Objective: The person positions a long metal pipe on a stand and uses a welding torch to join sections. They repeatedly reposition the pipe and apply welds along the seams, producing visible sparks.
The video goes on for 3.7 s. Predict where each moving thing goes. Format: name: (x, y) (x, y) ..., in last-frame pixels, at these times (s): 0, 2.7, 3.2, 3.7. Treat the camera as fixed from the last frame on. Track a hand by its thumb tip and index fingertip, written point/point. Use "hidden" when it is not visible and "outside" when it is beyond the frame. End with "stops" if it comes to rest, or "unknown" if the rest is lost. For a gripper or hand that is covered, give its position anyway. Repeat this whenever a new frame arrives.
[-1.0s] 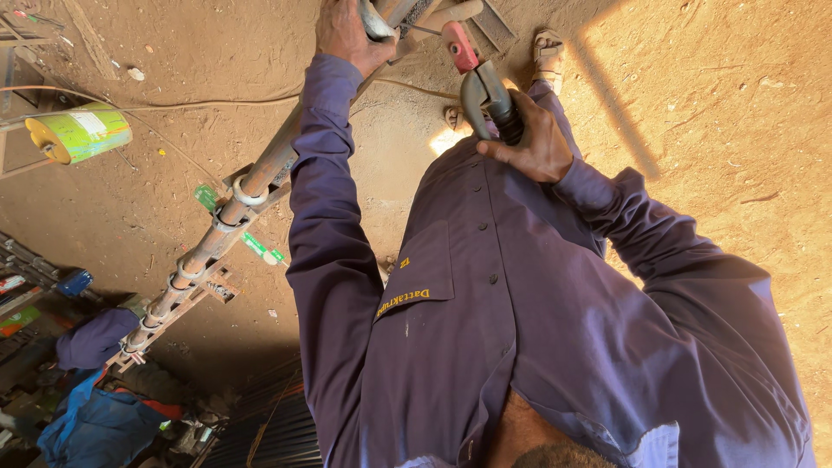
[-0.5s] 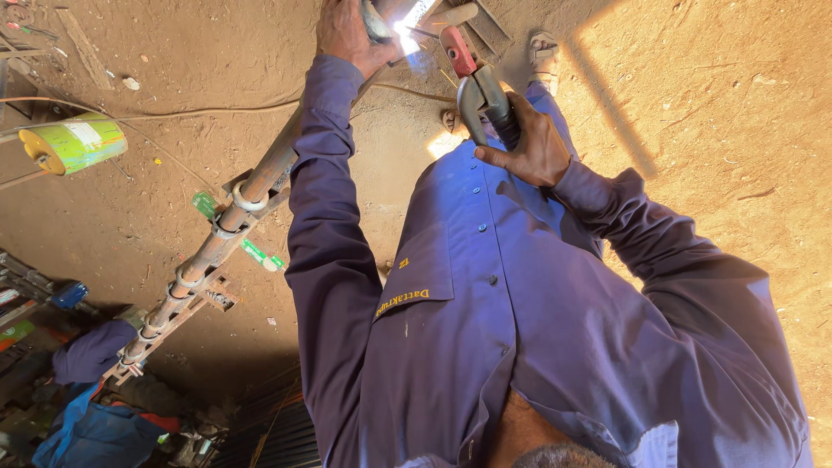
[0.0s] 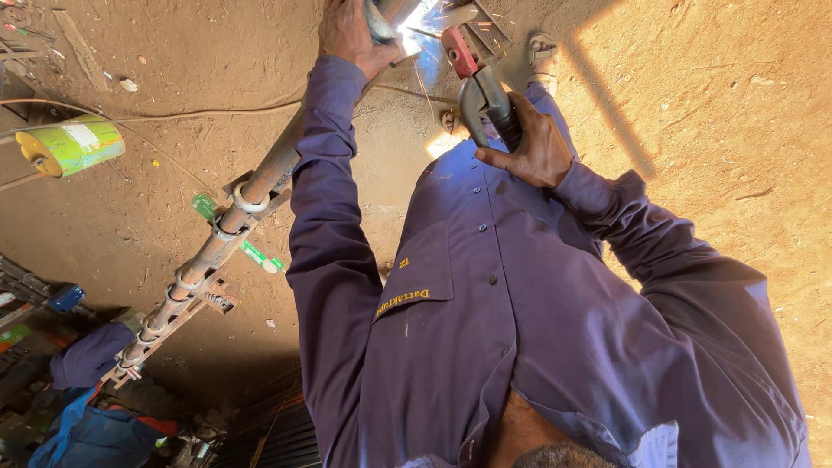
red and black welding electrode holder: (481, 91) outside outside outside
long metal pipe with collars: (257, 190) (374, 72) (407, 72) hidden
left hand: (398, 37)/outside (330, 148)/(309, 140) (342, 157)/(334, 154) unknown
right hand: (479, 159)/(505, 93) outside outside outside

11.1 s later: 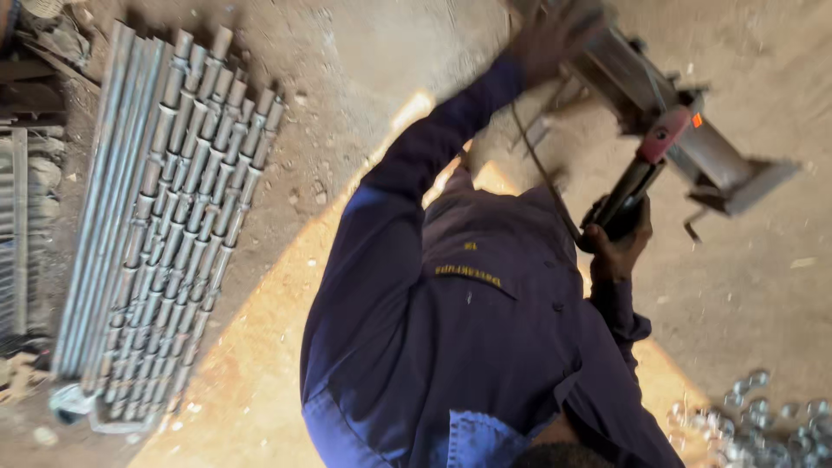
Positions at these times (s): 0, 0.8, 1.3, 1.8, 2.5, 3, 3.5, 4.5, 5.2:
red and black welding electrode holder: (637, 179) (455, 20) outside outside outside (439, 64) (444, 156) (470, 104) (502, 47)
long metal pipe with collars: (630, 88) outside outside outside outside outside outside outside outside
left hand: (570, 63)/(607, 7) (323, 73)/(310, 63) outside outside outside outside (605, 6)/outside outside outside
right hand: (588, 224)/(613, 191) (453, 84)/(476, 18) (370, 23)/outside (335, 31)/(388, 2) (284, 18)/(353, 3) (377, 56)/(435, 84) (402, 125)/(434, 162) (423, 79)/(459, 121) (463, 50)/(493, 80)

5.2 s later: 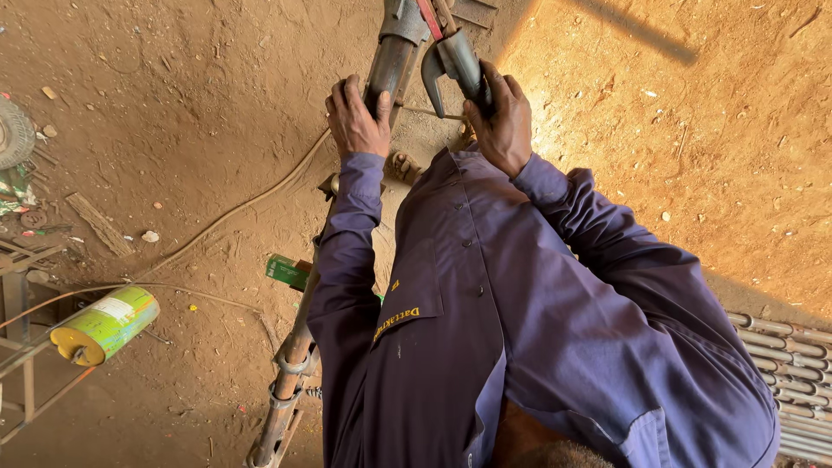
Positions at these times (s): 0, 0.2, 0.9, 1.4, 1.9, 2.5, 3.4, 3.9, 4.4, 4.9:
left hand: (384, 90)/(354, 75) (385, 91)/(357, 79) (387, 90)/(357, 78) (392, 87)/(364, 76) (390, 90)/(363, 79) (391, 91)/(362, 80) (397, 89)/(366, 76) (399, 88)/(371, 77) stops

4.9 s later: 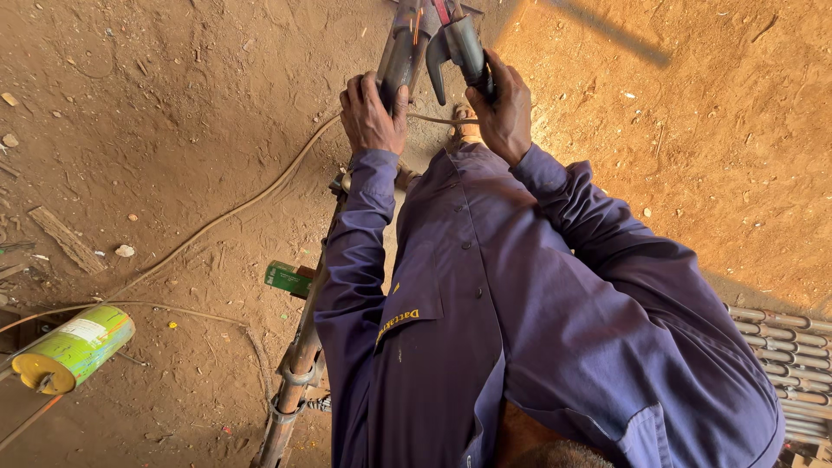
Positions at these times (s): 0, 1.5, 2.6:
red and black welding electrode holder: (459, 48) (456, 49) (526, 74)
right hand: (467, 90)/(488, 49) (466, 93)/(484, 51) (532, 94)/(533, 71)

